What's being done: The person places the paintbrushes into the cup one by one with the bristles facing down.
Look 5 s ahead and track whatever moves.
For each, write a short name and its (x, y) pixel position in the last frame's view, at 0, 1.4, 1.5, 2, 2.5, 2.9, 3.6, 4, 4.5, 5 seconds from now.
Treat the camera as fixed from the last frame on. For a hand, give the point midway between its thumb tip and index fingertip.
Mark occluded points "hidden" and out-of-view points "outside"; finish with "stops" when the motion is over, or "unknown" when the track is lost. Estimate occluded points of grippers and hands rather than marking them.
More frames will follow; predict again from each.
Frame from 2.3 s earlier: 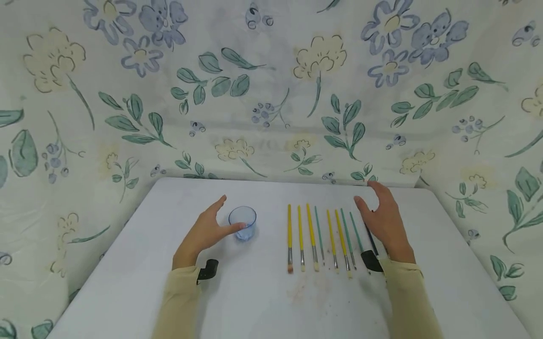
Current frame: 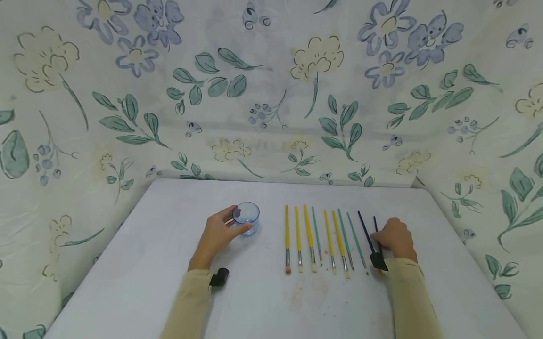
thin black paintbrush: (378, 241) (367, 222) (362, 219) (339, 203) (316, 195) (298, 191) (270, 188) (261, 193) (255, 199) (253, 204)
right hand: (364, 237) (353, 215) (349, 213) (326, 198) (305, 189) (289, 183) (260, 182) (250, 186) (245, 193) (242, 197)

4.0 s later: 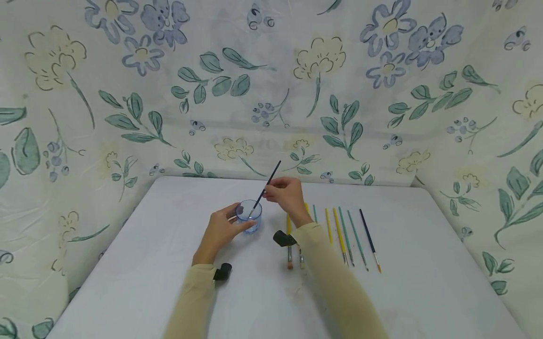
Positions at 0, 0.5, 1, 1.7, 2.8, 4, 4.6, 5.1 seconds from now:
thin black paintbrush: (264, 191) (258, 197) (256, 202) (261, 199) stops
right hand: (253, 184) (248, 191) (245, 194) (255, 193) (346, 201) (352, 226) stops

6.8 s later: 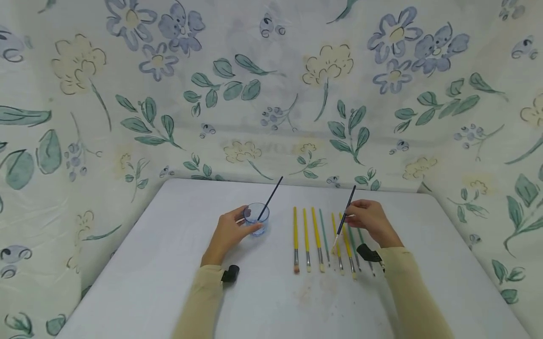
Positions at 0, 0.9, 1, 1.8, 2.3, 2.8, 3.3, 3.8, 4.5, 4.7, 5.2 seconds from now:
dark blue paintbrush: (344, 218) (311, 194) (306, 193) (290, 181) (281, 183) (275, 189) (272, 194) (270, 198) stops
right hand: (332, 208) (303, 188) (298, 185) (284, 173) (273, 177) (267, 181) (263, 186) (261, 190) (262, 192) (263, 192) (284, 190)

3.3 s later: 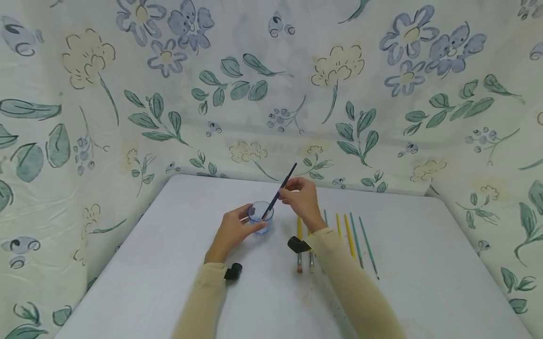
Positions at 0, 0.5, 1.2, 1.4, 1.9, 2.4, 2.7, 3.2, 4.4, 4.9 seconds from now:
right hand: (269, 186) (267, 191) (267, 192) (269, 192) (290, 191) (328, 194) (346, 200) (356, 217) (353, 238) (354, 239)

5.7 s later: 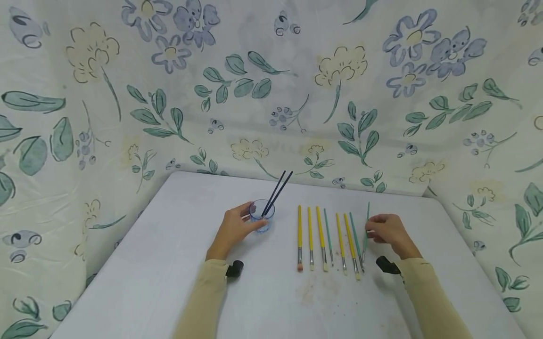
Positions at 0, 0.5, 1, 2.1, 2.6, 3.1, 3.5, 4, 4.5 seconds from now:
teal paintbrush: (366, 236) (357, 229) (342, 219) (303, 196) (292, 191) (287, 190) (281, 195) (278, 200) (279, 201)
right hand: (352, 223) (345, 216) (333, 206) (295, 185) (285, 181) (278, 182) (273, 185) (272, 188) (280, 195)

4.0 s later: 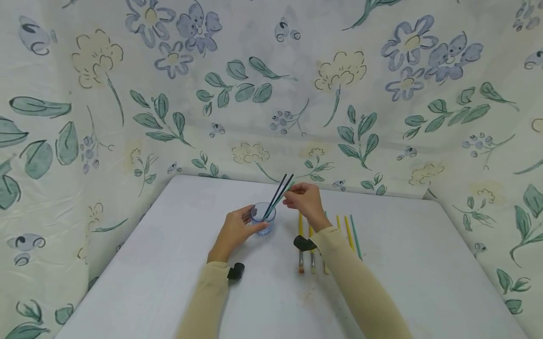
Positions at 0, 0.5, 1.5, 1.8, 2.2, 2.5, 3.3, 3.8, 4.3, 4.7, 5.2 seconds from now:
teal paintbrush: (358, 244) (358, 244) (358, 244) (358, 244) (358, 244) (358, 244) (366, 245) (366, 246) (363, 243) (354, 235) (346, 225)
right hand: (273, 191) (281, 197) (340, 209) (344, 218) (345, 227) (345, 229) (343, 232) (341, 236) (345, 230) (339, 221) (333, 213)

